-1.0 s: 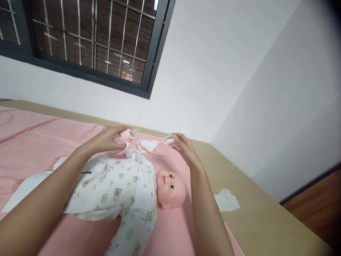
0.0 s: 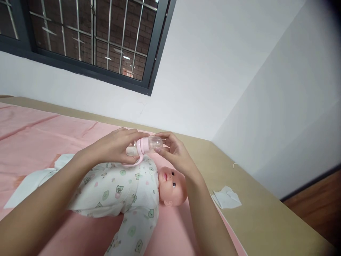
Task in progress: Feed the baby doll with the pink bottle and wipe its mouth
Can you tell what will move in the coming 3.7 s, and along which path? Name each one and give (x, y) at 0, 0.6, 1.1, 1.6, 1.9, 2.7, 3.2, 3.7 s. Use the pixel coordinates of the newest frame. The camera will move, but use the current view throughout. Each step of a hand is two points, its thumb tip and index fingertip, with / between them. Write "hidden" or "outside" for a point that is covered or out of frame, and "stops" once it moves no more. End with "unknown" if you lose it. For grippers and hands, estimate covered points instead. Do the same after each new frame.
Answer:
clear bottle cap: (156, 144) (153, 146) (150, 146) (149, 146) (149, 146) (153, 142) (154, 144) (155, 145)
left hand: (136, 155)/(150, 137) (133, 155)/(146, 142) (128, 154)/(142, 143) (127, 153)/(142, 142) (127, 153)/(142, 142) (134, 151)/(146, 139) (135, 153)/(146, 140) (141, 156)/(151, 135)
right hand: (155, 148)/(156, 137) (150, 154)/(154, 141) (147, 155)/(151, 141) (144, 155)/(151, 142) (143, 155)/(150, 142) (147, 151)/(153, 139) (151, 149)/(153, 138) (147, 153)/(151, 136)

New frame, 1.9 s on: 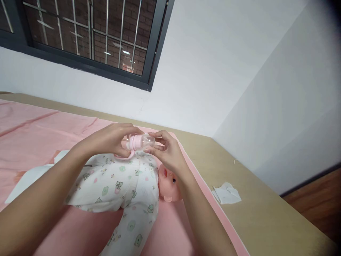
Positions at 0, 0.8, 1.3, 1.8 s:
left hand: (126, 149)/(141, 138) (133, 147)/(145, 135) (134, 149)/(146, 136) (140, 151)/(150, 131)
right hand: (143, 150)/(150, 138) (146, 146)/(152, 135) (150, 145)/(153, 134) (147, 149)/(151, 131)

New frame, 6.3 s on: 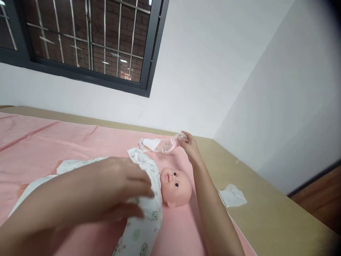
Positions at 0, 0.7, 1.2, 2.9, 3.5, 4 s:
pink baby bottle: (170, 145) (136, 151) (135, 153) hidden (107, 145) (107, 145)
clear bottle cap: (181, 138) (150, 146) (150, 149) (177, 157) stops
left hand: (145, 193)/(156, 189) (134, 156)/(139, 152) (124, 157)/(130, 153) unknown
right hand: (178, 138)/(181, 132) (140, 155)/(146, 136) (139, 158)/(144, 141) (185, 150)/(186, 150) stops

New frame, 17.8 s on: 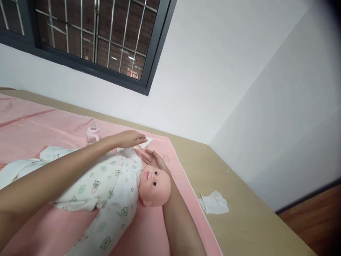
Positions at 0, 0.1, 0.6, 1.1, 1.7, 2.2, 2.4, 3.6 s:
white wipe: (146, 143) (146, 143) (146, 143) (149, 150) (140, 152) (133, 154) (134, 154) (136, 180)
baby doll in printed pajamas: (101, 181) (101, 181) (99, 180) (92, 179) stops
left hand: (148, 141)/(144, 146) (141, 136)/(138, 141) (130, 134)/(129, 140) (129, 134)/(129, 139) (135, 151)/(141, 133) (132, 153)/(133, 149) (132, 153)/(133, 151) (140, 173)/(135, 172)
right hand: (152, 149)/(146, 149) (152, 149)/(147, 149) (150, 149)/(145, 147) (154, 141)/(157, 145) (142, 146)/(149, 143) (142, 146)/(146, 138) (143, 141)/(145, 135) (152, 155)/(152, 155)

